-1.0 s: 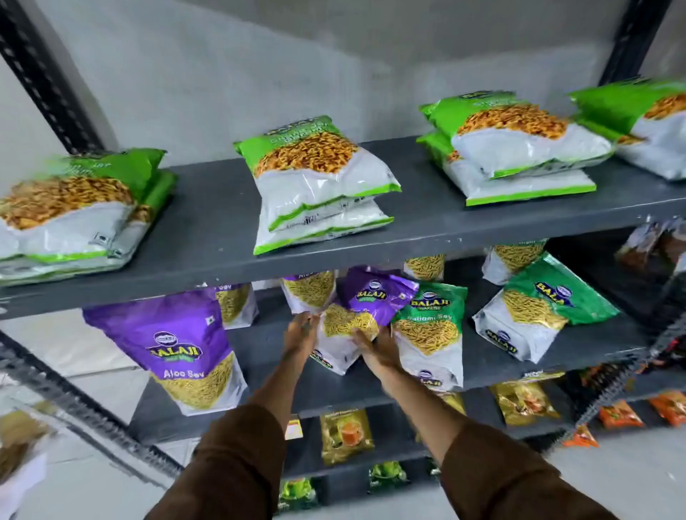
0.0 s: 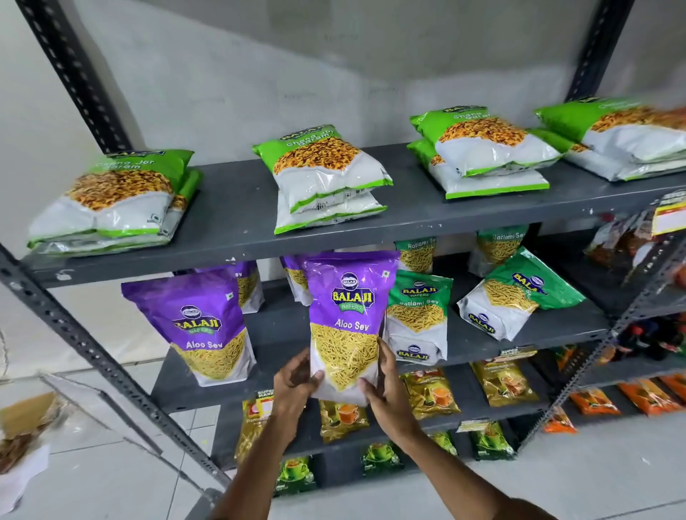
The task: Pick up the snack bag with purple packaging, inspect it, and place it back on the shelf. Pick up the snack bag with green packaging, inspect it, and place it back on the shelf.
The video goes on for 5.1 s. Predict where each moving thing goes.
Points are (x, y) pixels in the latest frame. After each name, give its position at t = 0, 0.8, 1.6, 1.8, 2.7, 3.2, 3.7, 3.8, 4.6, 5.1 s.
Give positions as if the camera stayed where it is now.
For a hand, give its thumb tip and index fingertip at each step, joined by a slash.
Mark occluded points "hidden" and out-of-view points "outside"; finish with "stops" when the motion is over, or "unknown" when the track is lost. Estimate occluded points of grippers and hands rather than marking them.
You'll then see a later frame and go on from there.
purple Balaji Aloo Sev bag: (346, 325) (320, 309) stops
green Balaji Ratlami Sev bag: (417, 316) (417, 316) (417, 316) (413, 312) (442, 321) (493, 327) (471, 328) (460, 319) (429, 296) (434, 290)
left hand: (324, 377)/(313, 354) (310, 355)/(293, 331) (336, 342)/(318, 335) (380, 318)/(381, 313) (434, 360)/(425, 351) (482, 387)/(468, 362) (458, 380)/(443, 347) (450, 368)/(441, 337) (421, 328)/(408, 300) (502, 290)/(504, 274)
right hand: (360, 380)/(378, 342) (344, 355)/(348, 311) (367, 316)/(371, 281) (410, 309)/(421, 281) (479, 359)/(481, 337) (550, 387)/(553, 348) (506, 371)/(510, 344) (494, 360)/(498, 331) (449, 322)/(453, 297) (511, 303)/(532, 288)

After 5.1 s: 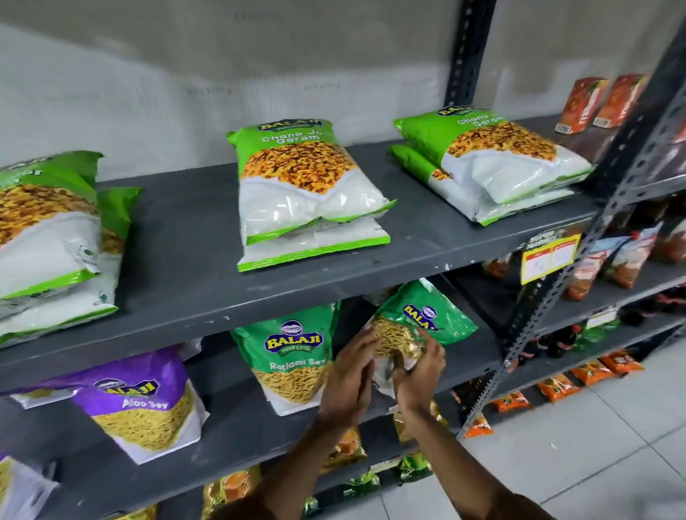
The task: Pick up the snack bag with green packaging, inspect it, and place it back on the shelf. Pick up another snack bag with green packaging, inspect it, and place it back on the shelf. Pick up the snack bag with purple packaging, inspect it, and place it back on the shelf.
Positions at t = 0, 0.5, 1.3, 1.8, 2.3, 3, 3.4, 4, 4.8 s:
green Balaji Ratlami Sev bag: (292, 359) (292, 359) (292, 359) (292, 359) (292, 359) (292, 359) (292, 359) (296, 355) (312, 347)
green Balaji Ratlami Sev bag: (411, 331) (412, 338) (466, 399) (455, 391) (429, 321) (429, 317) (440, 311) stops
left hand: (373, 352)/(376, 329) (385, 343)/(382, 347) (459, 507)/(451, 481) (439, 455)/(451, 457) (419, 353)/(411, 352) (423, 338)/(409, 340) (423, 346)/(394, 332) (310, 392)/(280, 386) (284, 397)/(255, 382)
right hand: (393, 356)/(417, 334) (417, 369)/(421, 366) outside/(534, 461) (510, 466)/(505, 409) (458, 359)/(450, 324) (451, 346)/(447, 321) (453, 354)/(468, 325) (350, 385)/(353, 360) (318, 384)/(338, 365)

